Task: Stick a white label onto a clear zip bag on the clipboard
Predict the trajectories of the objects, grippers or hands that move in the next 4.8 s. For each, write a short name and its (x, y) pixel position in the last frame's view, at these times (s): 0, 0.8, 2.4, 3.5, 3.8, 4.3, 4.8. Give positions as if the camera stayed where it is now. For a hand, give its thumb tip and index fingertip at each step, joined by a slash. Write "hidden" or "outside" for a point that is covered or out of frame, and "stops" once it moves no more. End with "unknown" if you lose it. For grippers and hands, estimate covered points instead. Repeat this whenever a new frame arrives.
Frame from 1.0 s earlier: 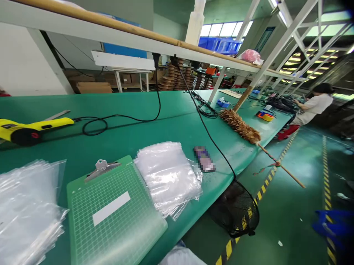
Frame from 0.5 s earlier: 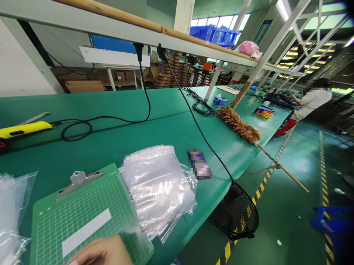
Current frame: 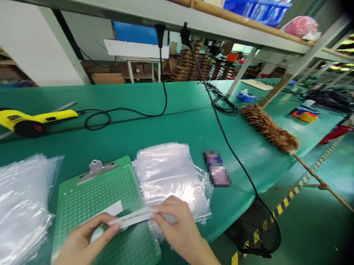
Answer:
white printed label: (133, 218) (184, 192) (107, 234) (116, 233) (113, 232) (99, 215) (96, 229)
clear zip bag: (170, 179) (170, 179) (117, 231) (115, 225) (116, 225) (114, 226) (112, 226)
left hand: (123, 226)/(117, 229) (168, 185)/(167, 187) (87, 209)/(94, 188) (70, 232)/(81, 190) (72, 232)/(82, 192) unknown
right hand: (151, 217)/(144, 214) (203, 193)/(198, 192) (115, 235)/(122, 231) (123, 232)/(127, 230) (120, 232)/(124, 232) (116, 209)/(127, 212) (111, 227)/(122, 226)

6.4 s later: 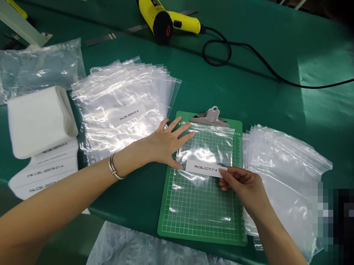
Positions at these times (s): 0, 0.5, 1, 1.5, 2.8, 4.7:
white printed label: (206, 169) (205, 169) (206, 168) (206, 168) (209, 168) (259, 205)
clear zip bag: (202, 175) hidden hidden hidden (258, 188) hidden
black smartphone: (341, 219) (341, 219) (341, 219) (341, 219) (341, 219) outside
right hand: (219, 170)/(218, 172) (218, 170)/(218, 171) (219, 170)/(218, 171) (219, 170)/(218, 171) (218, 167)/(213, 174) outside

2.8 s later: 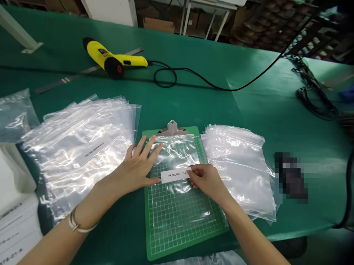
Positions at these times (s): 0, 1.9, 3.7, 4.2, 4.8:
white printed label: (176, 174) (207, 191) (207, 191) hidden hidden
clear zip bag: (179, 180) (218, 203) stops
black smartphone: (292, 177) (296, 167) (242, 156) (246, 154) (247, 154)
right hand: (187, 170)/(186, 178) (286, 175)/(313, 171) (265, 184)/(240, 143) (267, 183)/(248, 144) (274, 187)/(249, 144)

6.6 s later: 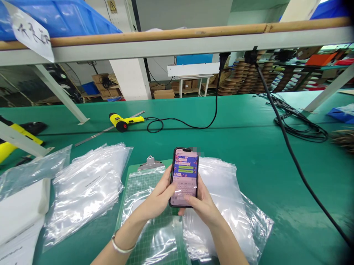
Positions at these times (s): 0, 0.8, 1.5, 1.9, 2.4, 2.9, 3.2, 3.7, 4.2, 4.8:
left hand: (180, 181)/(179, 162) (181, 183)/(178, 162) (180, 185)/(177, 162) (180, 195)/(177, 162) (187, 195)/(178, 161) (186, 180)/(178, 162) (187, 192)/(178, 160) (188, 196)/(179, 161) (185, 186)/(176, 159) (186, 191)/(178, 162)
right hand: (184, 195)/(184, 168) (188, 202)/(186, 170) (184, 197)/(185, 169) (189, 201)/(184, 170) (185, 191)/(185, 168) (184, 194)/(185, 168) (186, 195)/(187, 166) (184, 186)/(185, 169) (186, 192)/(186, 168) (185, 188)/(186, 168)

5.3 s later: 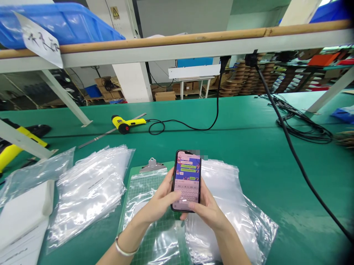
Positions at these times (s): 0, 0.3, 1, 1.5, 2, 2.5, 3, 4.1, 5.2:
left hand: (181, 189)/(179, 165) (186, 192)/(181, 165) (190, 198)/(180, 163) (184, 189)/(180, 164) (184, 198)/(182, 164) (187, 203)/(181, 162) (188, 195)/(178, 161) (188, 199)/(180, 163) (181, 184)/(180, 164)
right hand: (188, 204)/(188, 171) (189, 203)/(188, 171) (184, 193)/(187, 171) (186, 196)/(187, 171) (194, 211)/(188, 168) (190, 203)/(188, 171) (187, 194)/(188, 171) (187, 198)/(188, 170) (189, 197)/(188, 170)

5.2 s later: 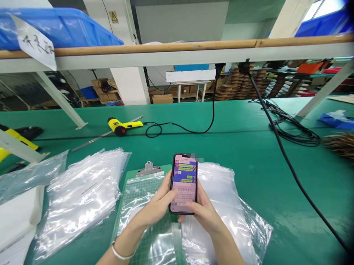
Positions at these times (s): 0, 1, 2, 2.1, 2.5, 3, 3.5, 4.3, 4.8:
left hand: (177, 188)/(177, 167) (179, 199)/(174, 168) (179, 198)/(176, 168) (180, 200)/(177, 168) (179, 196)/(177, 168) (178, 200)/(175, 167) (179, 190)/(178, 168) (185, 204)/(174, 166) (178, 188)/(175, 167)
right hand: (185, 201)/(184, 174) (187, 208)/(183, 172) (185, 208)/(184, 175) (184, 203)/(184, 174) (184, 205)/(184, 175) (182, 205)/(183, 175) (184, 204)/(185, 174) (184, 198)/(184, 174) (184, 204)/(186, 172)

